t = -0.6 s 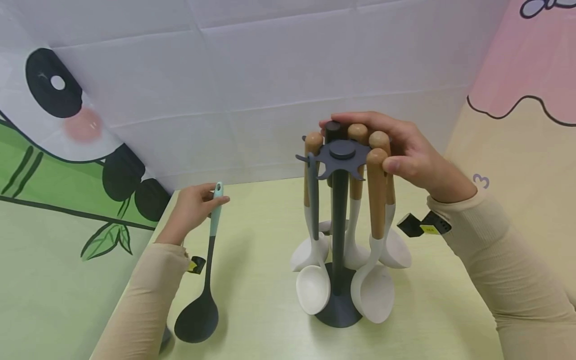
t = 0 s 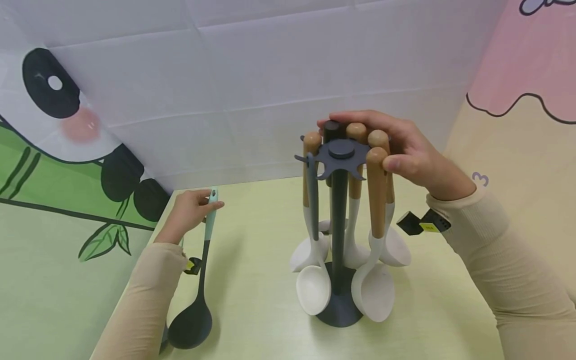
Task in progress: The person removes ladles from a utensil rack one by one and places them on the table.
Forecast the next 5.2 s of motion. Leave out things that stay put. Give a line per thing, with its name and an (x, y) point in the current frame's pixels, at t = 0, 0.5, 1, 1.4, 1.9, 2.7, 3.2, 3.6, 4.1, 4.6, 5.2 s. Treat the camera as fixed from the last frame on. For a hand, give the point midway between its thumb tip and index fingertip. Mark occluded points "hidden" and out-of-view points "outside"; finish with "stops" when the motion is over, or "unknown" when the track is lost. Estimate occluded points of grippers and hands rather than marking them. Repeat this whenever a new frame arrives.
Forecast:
dark ladle with mint handle: (203, 270) (200, 274) (197, 279) (197, 280) (200, 281) (200, 283) (199, 285) (200, 285) stops
left hand: (214, 203) (212, 206) (210, 210) (209, 212) (210, 216) (211, 217) (209, 218) (209, 220) (210, 221) stops

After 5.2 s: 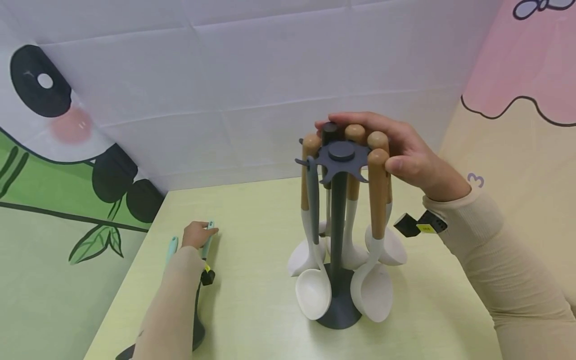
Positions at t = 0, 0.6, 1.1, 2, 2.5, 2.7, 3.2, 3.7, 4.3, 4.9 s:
dark ladle with mint handle: (199, 288) (200, 290) (202, 288) (210, 252) (213, 232) (213, 233) (212, 233) hidden hidden (191, 289)
left hand: (206, 227) (207, 229) (209, 229) (208, 231) (208, 232) (207, 232) (209, 237) (205, 212) (239, 179) (284, 206)
right hand: (348, 139) (357, 131) (354, 139) (347, 149) (348, 149) (347, 148) (349, 146) (353, 144) (359, 141) (360, 142)

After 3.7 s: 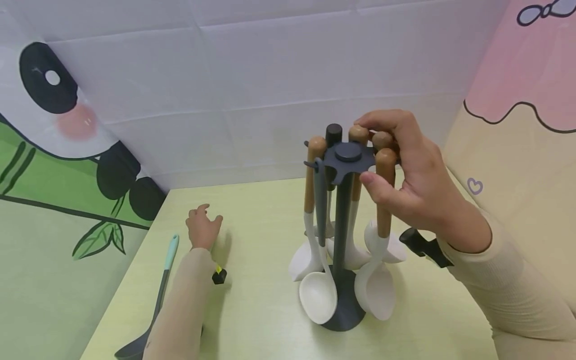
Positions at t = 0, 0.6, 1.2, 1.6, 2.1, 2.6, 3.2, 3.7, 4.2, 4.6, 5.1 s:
white ladle with gray handle: (322, 245) (322, 245) (322, 245) (322, 245) (335, 249) (337, 248) (338, 250) (334, 252) (324, 250) (315, 252) (286, 239)
left hand: (208, 210) (242, 178) (287, 206) (311, 222) (330, 230) (335, 241) (336, 247) (333, 249) (325, 254) (316, 256) (287, 237)
right hand: (356, 148) (362, 145) (363, 146) (363, 144) (366, 142) (367, 142) (371, 141) (372, 140) (372, 138) stops

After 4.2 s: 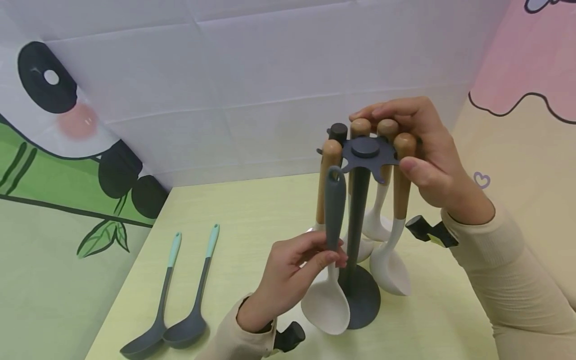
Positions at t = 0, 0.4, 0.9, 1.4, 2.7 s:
white ladle with gray handle: (332, 252) (323, 254) (293, 241) (266, 229) hidden
left hand: (331, 253) (322, 255) (293, 236) (264, 220) unknown

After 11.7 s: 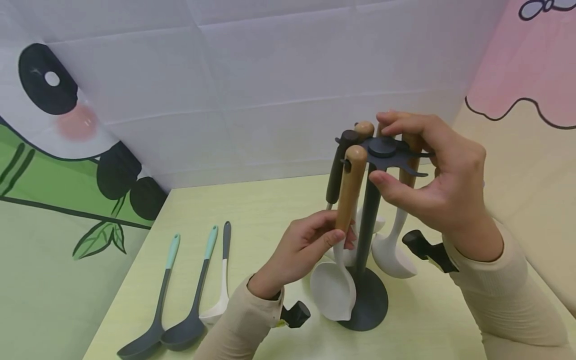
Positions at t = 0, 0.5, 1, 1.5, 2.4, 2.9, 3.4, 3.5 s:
white spouted ladle with wooden handle: (340, 234) (331, 248) (330, 248) (330, 252) (293, 252) (277, 248) (266, 243) hidden
dark rotating utensil rack: (366, 229) (358, 249) (359, 248) (366, 247) (374, 246) (376, 247) (379, 247) hidden
left hand: (341, 230) (332, 242) (330, 244) (328, 251) (292, 242) (276, 231) (263, 221) unknown
right hand: (372, 152) (367, 163) (371, 162) (379, 163) (394, 163) (399, 164) (406, 163) unknown

